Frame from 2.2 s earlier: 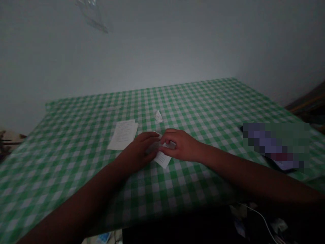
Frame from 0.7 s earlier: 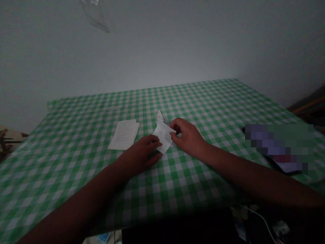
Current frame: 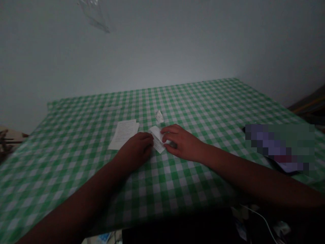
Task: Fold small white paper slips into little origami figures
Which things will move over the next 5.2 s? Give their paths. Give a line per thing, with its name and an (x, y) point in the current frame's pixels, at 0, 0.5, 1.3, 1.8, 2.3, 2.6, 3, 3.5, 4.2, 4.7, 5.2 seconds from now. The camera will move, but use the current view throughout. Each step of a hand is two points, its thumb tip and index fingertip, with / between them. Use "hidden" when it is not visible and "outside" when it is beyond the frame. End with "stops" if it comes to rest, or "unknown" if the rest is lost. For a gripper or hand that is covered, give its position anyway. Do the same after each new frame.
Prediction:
right hand: (165, 146)/(164, 146) (168, 145)/(161, 145) (172, 145)/(161, 145) (169, 151)/(160, 146) stops

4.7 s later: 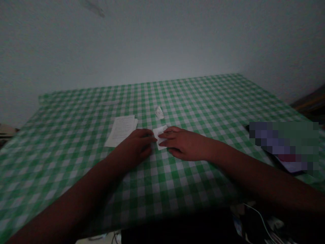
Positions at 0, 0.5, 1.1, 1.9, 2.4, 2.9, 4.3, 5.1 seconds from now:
right hand: (170, 150)/(159, 146) (169, 150)/(159, 146) (169, 150)/(159, 146) (168, 149)/(161, 148) (166, 151)/(160, 149) (165, 143)/(163, 146) (168, 137)/(163, 138) (171, 141)/(164, 137)

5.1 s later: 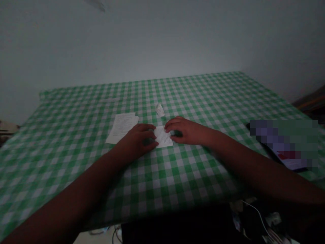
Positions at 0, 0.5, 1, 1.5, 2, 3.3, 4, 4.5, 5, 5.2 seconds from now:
right hand: (171, 139)/(165, 134) (171, 138)/(164, 133) (172, 145)/(164, 133) (171, 142)/(166, 137) (169, 139)/(167, 129) (170, 130)/(168, 123) (169, 137)/(169, 135) (166, 143)/(170, 141) (169, 143)/(168, 137) (170, 138)/(170, 136)

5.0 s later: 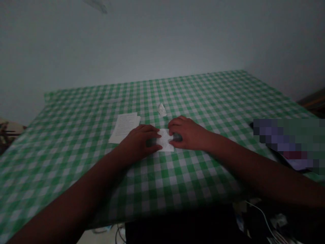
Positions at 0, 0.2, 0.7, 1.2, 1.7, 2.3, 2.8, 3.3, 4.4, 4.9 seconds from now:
right hand: (171, 143)/(170, 137) (172, 138)/(172, 136) (173, 128)/(174, 128) (173, 145)/(173, 137) (173, 129)/(177, 125) (174, 140)/(177, 132) (173, 137)/(176, 129) (172, 128)/(177, 121) (179, 152)/(181, 157) (174, 140)/(174, 143)

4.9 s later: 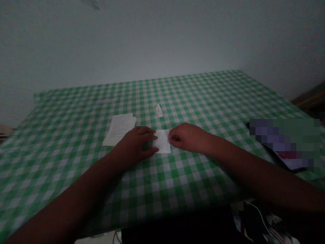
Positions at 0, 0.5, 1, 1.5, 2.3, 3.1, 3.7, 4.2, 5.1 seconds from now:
left hand: (158, 151)/(159, 140) (157, 149)/(158, 137) (156, 150)/(160, 140) (155, 146)/(159, 140) (155, 145)/(155, 129) (153, 146)/(158, 144) (157, 154)/(162, 144) (157, 149)/(160, 145) (157, 149)/(159, 147)
right hand: (171, 142)/(171, 145) (169, 144)/(171, 145) (165, 146)/(161, 126) (170, 131)/(168, 123) (169, 135)/(168, 137) (169, 149)/(165, 149) (169, 152)/(162, 147) (169, 149)/(165, 149) (170, 147)/(168, 151)

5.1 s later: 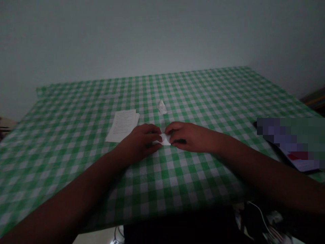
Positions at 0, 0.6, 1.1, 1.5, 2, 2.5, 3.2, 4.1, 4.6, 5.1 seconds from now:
right hand: (174, 144)/(172, 148) (174, 145)/(172, 149) (175, 145)/(173, 149) (175, 144)/(172, 148) (176, 147)/(173, 150) (177, 146)/(172, 149) (177, 146)/(173, 150) (177, 137)/(170, 138) (174, 137)/(165, 137) (172, 136)/(164, 134)

